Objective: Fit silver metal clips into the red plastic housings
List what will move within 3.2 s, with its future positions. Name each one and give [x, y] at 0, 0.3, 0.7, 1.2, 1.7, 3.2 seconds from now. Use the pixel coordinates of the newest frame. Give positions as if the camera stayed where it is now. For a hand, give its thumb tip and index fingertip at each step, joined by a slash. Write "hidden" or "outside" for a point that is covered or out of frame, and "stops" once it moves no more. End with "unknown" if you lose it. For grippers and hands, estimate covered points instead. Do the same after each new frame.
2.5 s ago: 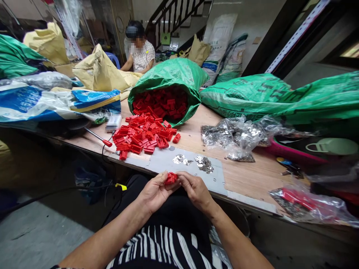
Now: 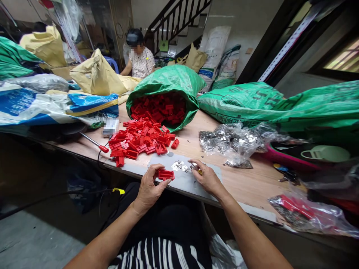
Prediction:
red plastic housing: [166, 175] [167, 177] [172, 181] [175, 187] [176, 191] [177, 187]
small yellow-handled screwdriver: [199, 171] [196, 173] [198, 177] [191, 179] hidden [191, 183]
silver metal clip: hidden [187, 173] [187, 179] [179, 178] [180, 183] hidden
left hand: [169, 180]/[165, 168] [168, 181]/[166, 171] [175, 186]/[169, 172] [172, 183]/[175, 175] [173, 185]/[176, 180] [180, 191]/[182, 180]
right hand: [194, 170]/[189, 163] [188, 174]/[187, 172] [189, 176]/[188, 176] [183, 179]/[182, 179] [182, 185]/[180, 187] [183, 183]/[187, 184]

